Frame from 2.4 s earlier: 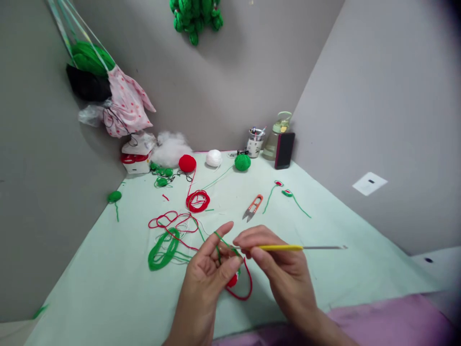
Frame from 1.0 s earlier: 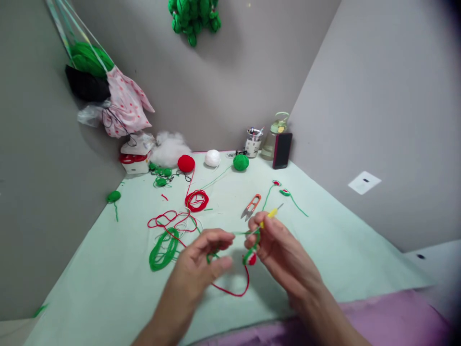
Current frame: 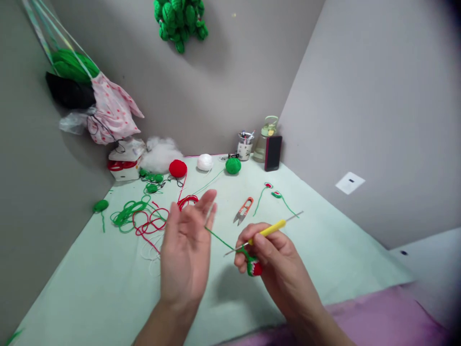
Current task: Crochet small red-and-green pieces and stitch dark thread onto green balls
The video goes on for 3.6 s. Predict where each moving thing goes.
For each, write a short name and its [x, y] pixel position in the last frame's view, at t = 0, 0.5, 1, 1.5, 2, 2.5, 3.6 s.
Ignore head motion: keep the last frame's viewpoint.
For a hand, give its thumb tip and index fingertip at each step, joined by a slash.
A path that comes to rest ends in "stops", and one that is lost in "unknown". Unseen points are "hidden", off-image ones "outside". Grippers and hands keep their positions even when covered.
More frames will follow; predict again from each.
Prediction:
yellow-handled crochet hook: [267, 232] [296, 261] [290, 236] [287, 286] [284, 286] hidden [285, 281]
small red, white and green crochet piece: [254, 267] [253, 270] [231, 255] [227, 250] [228, 254] [232, 260] [233, 269]
left hand: [176, 202]/[203, 231] [255, 273]/[236, 233] [230, 251]/[223, 231] [226, 251]/[215, 229] [222, 254]/[208, 231] [223, 255]/[216, 235] [228, 266]/[218, 235]
right hand: [255, 231]/[246, 240] [266, 259]/[255, 259] [273, 235]/[265, 238] [255, 271]/[242, 266] [252, 272]/[242, 268] unknown

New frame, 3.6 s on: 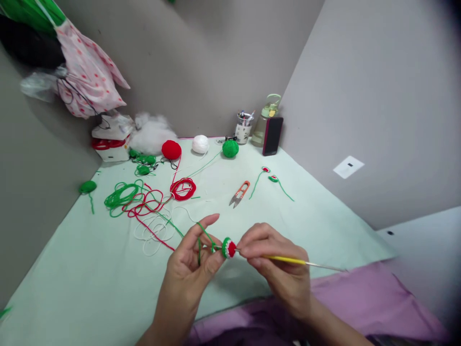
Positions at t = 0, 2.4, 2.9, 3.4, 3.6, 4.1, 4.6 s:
yellow-handled crochet hook: [282, 259] [260, 227] [268, 234] [272, 242] [280, 240] [269, 227] [286, 255]
small red, white and green crochet piece: [229, 248] [243, 238] [236, 237] [231, 243] [227, 246] [236, 266] [234, 263]
left hand: [224, 245]/[214, 216] [209, 289]/[215, 275] [240, 252]/[204, 203] [236, 248]/[201, 203] [235, 253]/[204, 205] [233, 261]/[233, 262] [246, 261]/[223, 264]
right hand: [250, 256]/[240, 256] [256, 227]/[249, 229] [253, 236]/[248, 235] [252, 243]/[244, 244] [256, 242]/[245, 244] [262, 225]/[256, 241] [253, 247]/[245, 245]

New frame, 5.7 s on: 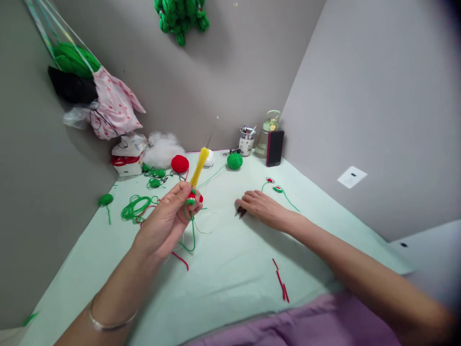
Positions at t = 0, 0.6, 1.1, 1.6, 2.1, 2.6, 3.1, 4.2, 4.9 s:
yellow-handled crochet hook: [199, 168] [208, 163] [209, 178] [239, 217] [238, 216] [240, 215] [267, 213] [248, 243] [251, 248]
small red, white and green crochet piece: [193, 200] [198, 191] [201, 203] [222, 222] [227, 226] [233, 226] [264, 223] [230, 244] [227, 248]
orange thread snips: [243, 208] [218, 214] [234, 216] hidden hidden hidden [234, 219] stops
left hand: [195, 181]/[191, 194] [202, 175]/[198, 187] [204, 190]/[200, 200] [226, 216]/[220, 213] [229, 219]/[224, 222] [218, 218]/[211, 224] [145, 202]/[146, 204] [221, 249]/[226, 245] [222, 249]/[216, 247]
right hand: [251, 204]/[239, 207] [212, 216]/[207, 218] [224, 226]/[218, 202] [237, 220]/[226, 217] [228, 222]/[232, 218] [234, 219]/[238, 216] [262, 214]/[265, 215] [230, 241]/[231, 242] [232, 252]/[236, 252]

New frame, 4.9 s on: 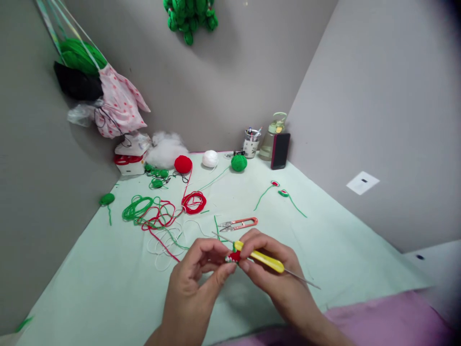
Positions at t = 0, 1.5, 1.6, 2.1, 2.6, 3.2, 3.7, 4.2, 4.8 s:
yellow-handled crochet hook: [261, 258] [293, 293] [281, 289] [290, 318] [287, 265] [293, 263] [288, 269] [292, 273] [290, 276]
small red, white and green crochet piece: [233, 257] [239, 269] [235, 267] [226, 259] [228, 260] [226, 261] [226, 263] stops
left hand: [228, 257]/[222, 254] [242, 264]/[229, 226] [241, 265]/[228, 227] [226, 259]/[209, 223] [230, 255]/[218, 223] [229, 252]/[221, 227] [229, 255]/[218, 227] stops
right hand: [240, 260]/[244, 262] [265, 291]/[243, 265] [253, 282]/[238, 266] [253, 307]/[234, 276] [268, 263]/[243, 255] [277, 261]/[252, 262] [267, 265]/[244, 263] [271, 272]/[245, 268] [265, 272]/[243, 266]

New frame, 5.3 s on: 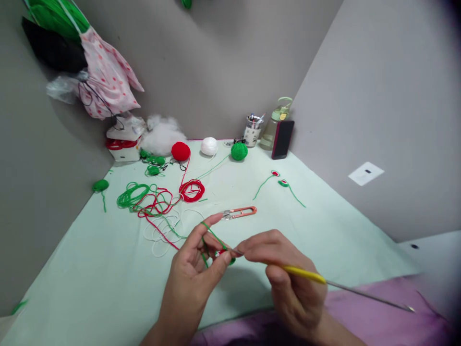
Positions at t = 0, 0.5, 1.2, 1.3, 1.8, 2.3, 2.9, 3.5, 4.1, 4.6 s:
yellow-handled crochet hook: [297, 271] [292, 267] [298, 275] [296, 274] [292, 274] [292, 274] [289, 279] [288, 282] [285, 278] [284, 260]
left hand: [228, 247]/[216, 214] [229, 247]/[214, 214] [230, 247]/[210, 207] [230, 246]/[209, 206] [227, 246]/[206, 209] [226, 247]/[201, 206] [223, 248]/[202, 207] [224, 247]/[203, 208] [223, 246]/[208, 206] [227, 249]/[228, 218]
right hand: [267, 271]/[244, 258] [260, 265]/[240, 256] [269, 277]/[244, 262] [267, 276]/[242, 261] [261, 271]/[239, 260] [262, 274]/[240, 262] [259, 274]/[238, 260] [261, 274]/[237, 260] [254, 266]/[238, 258] [256, 251]/[239, 252]

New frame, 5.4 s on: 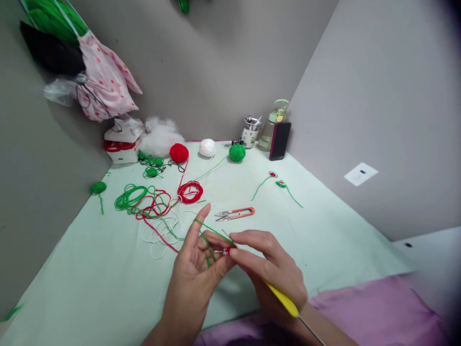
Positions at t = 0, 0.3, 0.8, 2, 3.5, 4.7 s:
yellow-handled crochet hook: [277, 294] [290, 303] [306, 323] hidden [290, 279] [296, 269]
left hand: [231, 245]/[202, 207] [227, 249]/[201, 210] [217, 254]/[194, 216] [215, 262]/[224, 246] [227, 249]/[203, 213] [232, 258]/[217, 218]
right hand: [244, 264]/[229, 255] [256, 270]/[237, 265] [264, 290]/[242, 285] [253, 288]/[237, 296] [248, 265]/[233, 265] [262, 266]/[250, 269]

